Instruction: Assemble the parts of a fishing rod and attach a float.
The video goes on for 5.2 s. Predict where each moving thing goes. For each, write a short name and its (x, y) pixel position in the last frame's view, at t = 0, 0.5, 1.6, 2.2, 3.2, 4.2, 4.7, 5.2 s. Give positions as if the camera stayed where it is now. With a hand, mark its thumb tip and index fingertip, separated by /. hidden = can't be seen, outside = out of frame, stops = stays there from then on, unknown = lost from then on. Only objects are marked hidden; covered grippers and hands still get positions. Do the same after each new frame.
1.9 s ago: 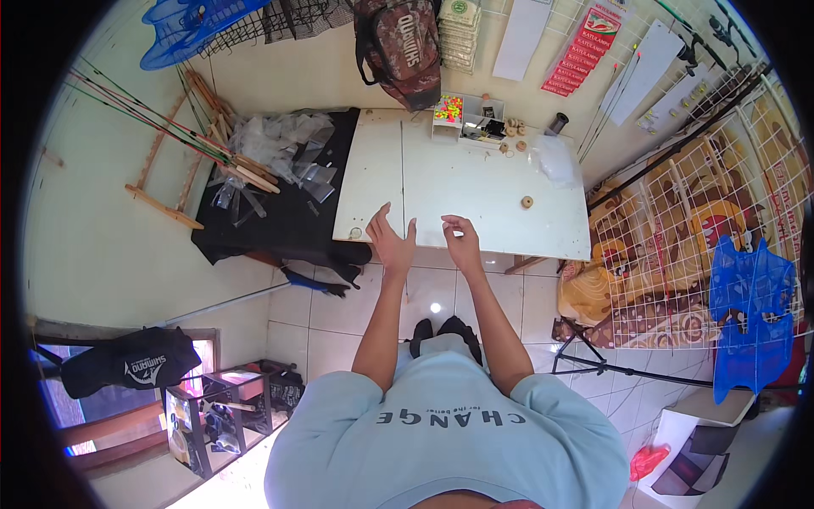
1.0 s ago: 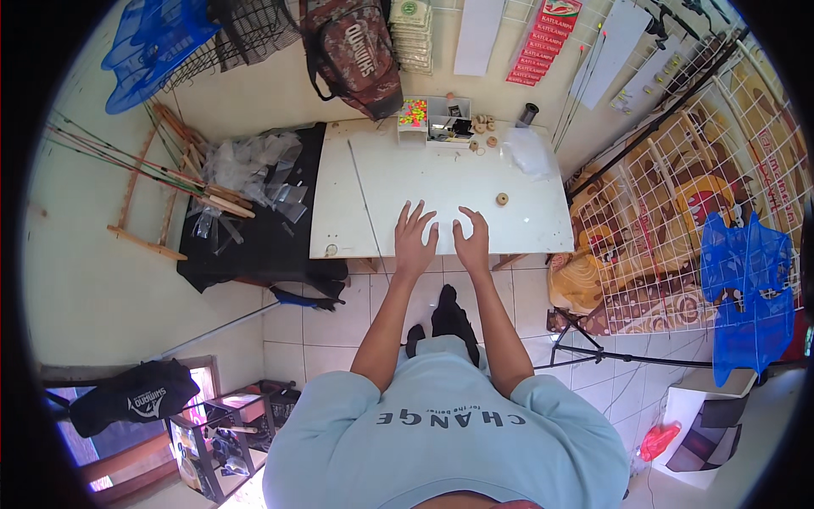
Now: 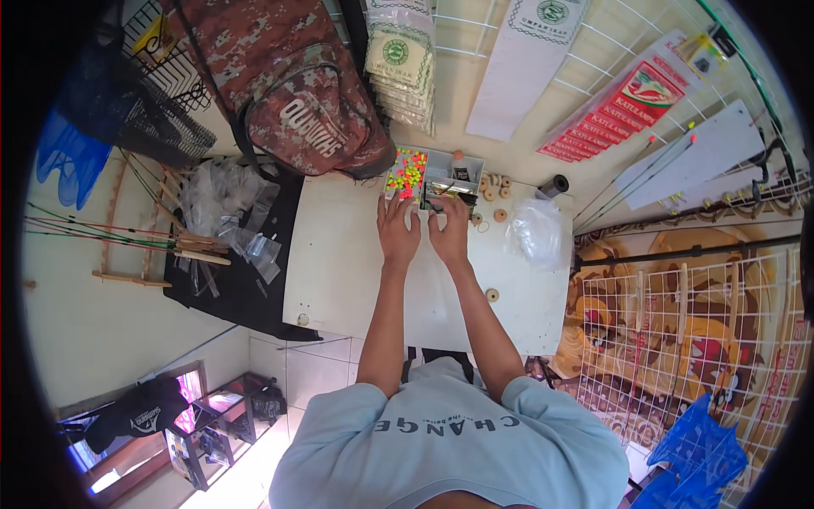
small yellow fishing float: hidden hidden hidden (430, 202) (418, 335) (392, 333) (345, 345) (313, 347)
left hand: (413, 213)/(412, 200) (407, 207)/(405, 191) (408, 206)/(404, 188) (422, 212)/(428, 197) (415, 338)/(418, 332) (390, 336)/(391, 330) (346, 346)/(345, 338) (314, 348)/(310, 343)
right hand: (432, 215)/(434, 201) (418, 196)/(418, 190) (417, 188)/(417, 181) (433, 211)/(433, 201) (426, 340)/(427, 333) (403, 337)/(402, 329) (353, 352)/(352, 345) (319, 354)/(319, 348)

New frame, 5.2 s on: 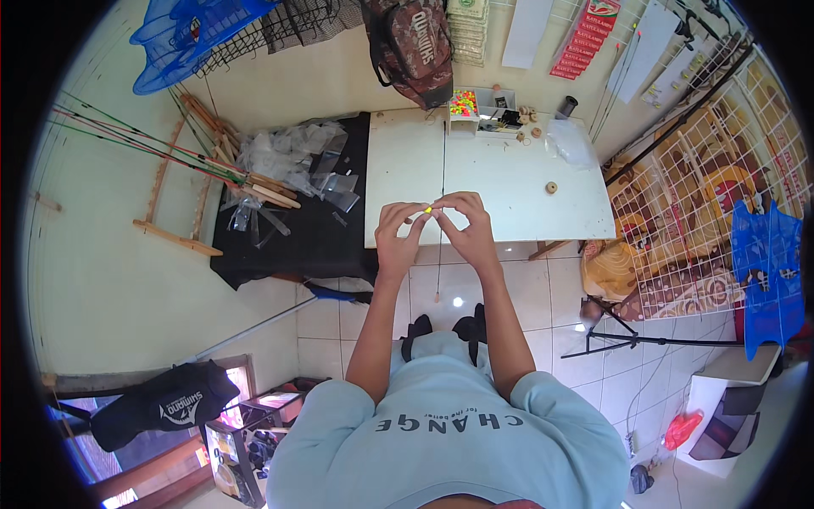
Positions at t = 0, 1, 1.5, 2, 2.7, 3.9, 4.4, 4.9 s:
small yellow fishing float: (429, 210) (416, 176) (428, 174) (437, 176) (446, 173) (438, 168) (440, 172) (453, 180)
thin black fishing rod: (441, 227) (441, 227) (441, 227) (441, 227) (441, 227) (441, 227) (441, 227) (458, 215)
left hand: (427, 216)/(425, 205) (418, 183)/(419, 169) (428, 179)/(430, 168) (436, 181)/(439, 170) (444, 176)/(447, 167) (439, 173)/(442, 164) (439, 177)/(442, 168) (452, 183)/(456, 174)
right hand: (436, 214)/(436, 206) (443, 173)/(444, 168) (449, 186)/(446, 178) (450, 186)/(450, 183) (462, 181)/(462, 180) (450, 204)/(446, 199) (451, 205)/(447, 200) (460, 203)/(459, 197)

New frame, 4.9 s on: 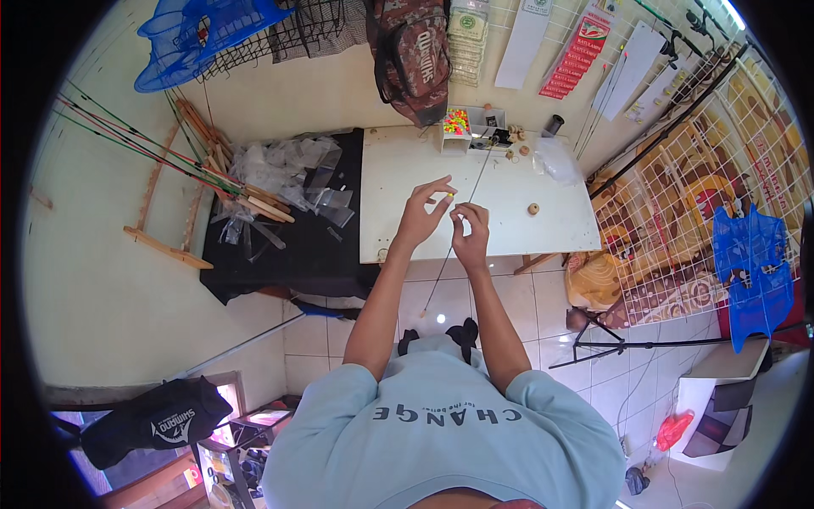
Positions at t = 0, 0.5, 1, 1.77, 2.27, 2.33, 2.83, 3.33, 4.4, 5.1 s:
small yellow fishing float: (450, 196) (453, 198) (441, 199) (439, 202) stops
thin black fishing rod: (458, 229) (453, 222) (434, 232) stops
left hand: (449, 199)/(452, 190) (454, 201)/(458, 195) (440, 203)/(444, 196) (438, 206)/(442, 198) stops

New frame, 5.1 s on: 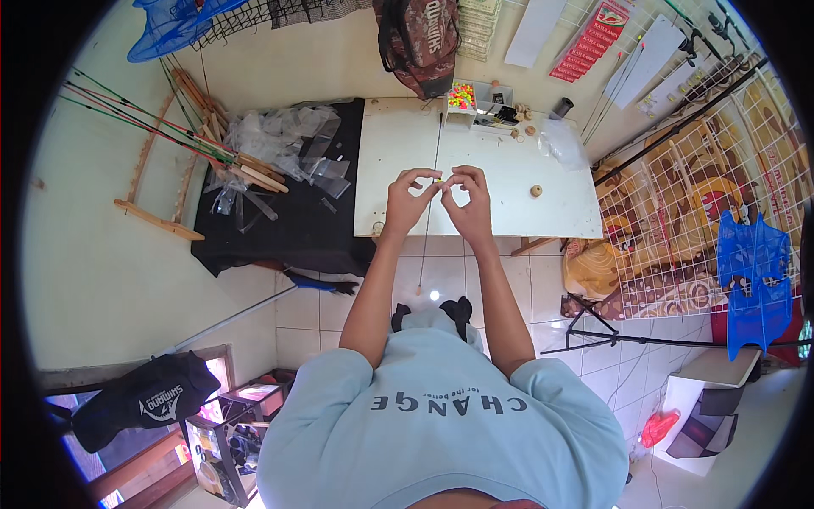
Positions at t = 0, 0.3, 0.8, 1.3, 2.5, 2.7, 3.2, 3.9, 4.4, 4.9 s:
right hand: (443, 190)/(448, 184) (446, 188)/(449, 182) (444, 188)/(448, 182) (444, 188)/(447, 182) (447, 184)/(449, 177) (447, 182)/(449, 175) (449, 179)/(446, 170) (451, 180)/(450, 176) (451, 172)/(453, 167) (446, 174)/(444, 168)

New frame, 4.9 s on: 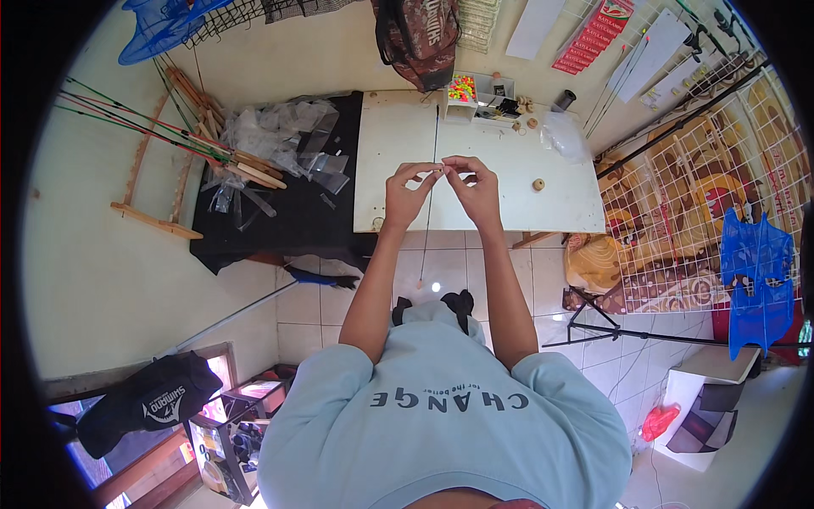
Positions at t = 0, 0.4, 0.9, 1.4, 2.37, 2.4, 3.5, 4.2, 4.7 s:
small yellow fishing float: (438, 173) (437, 171) (435, 169) (434, 167) (434, 140) (434, 140) (443, 137) stops
left hand: (439, 176)/(439, 166) (438, 175)/(439, 165) (435, 174)/(437, 165) (436, 170)/(436, 159) (437, 146)/(434, 135) (438, 146)/(434, 135) (444, 143)/(440, 131) (449, 147)/(440, 129) (460, 143)/(427, 94)
right hand: (447, 169)/(445, 163) (444, 171)/(441, 162) (444, 169)/(444, 168) (455, 158)/(455, 159) (490, 148)/(485, 148) (493, 148)/(488, 148) (461, 140)/(475, 120) (472, 130)/(471, 129) (470, 132)/(469, 131)

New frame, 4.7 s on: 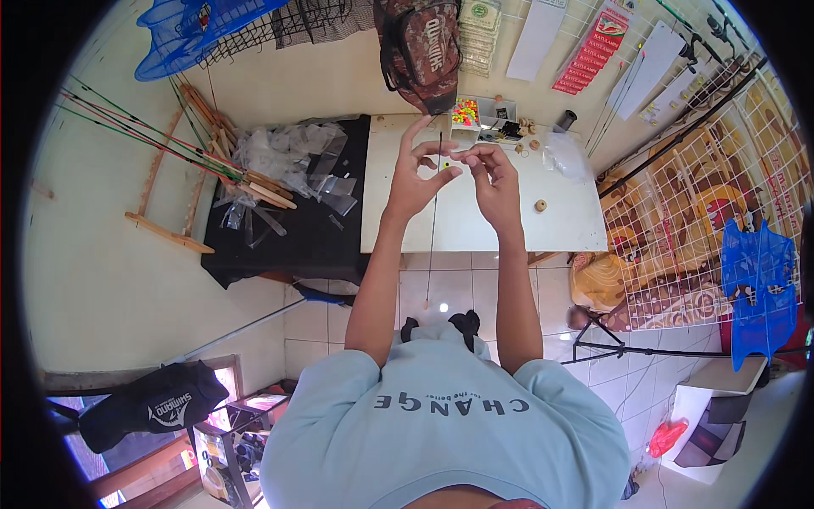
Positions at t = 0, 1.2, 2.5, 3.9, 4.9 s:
small yellow fishing float: (448, 165) (442, 142) (434, 126) hidden (448, 122)
left hand: (460, 168)/(428, 121) (453, 148)/(440, 128) (445, 135)/(425, 120) (453, 147)/(454, 133) (443, 135)/(444, 128)
right hand: (470, 157)/(468, 156) (470, 175)/(471, 168) (472, 158)/(466, 156) (474, 153)/(463, 136) (469, 141)/(468, 131)

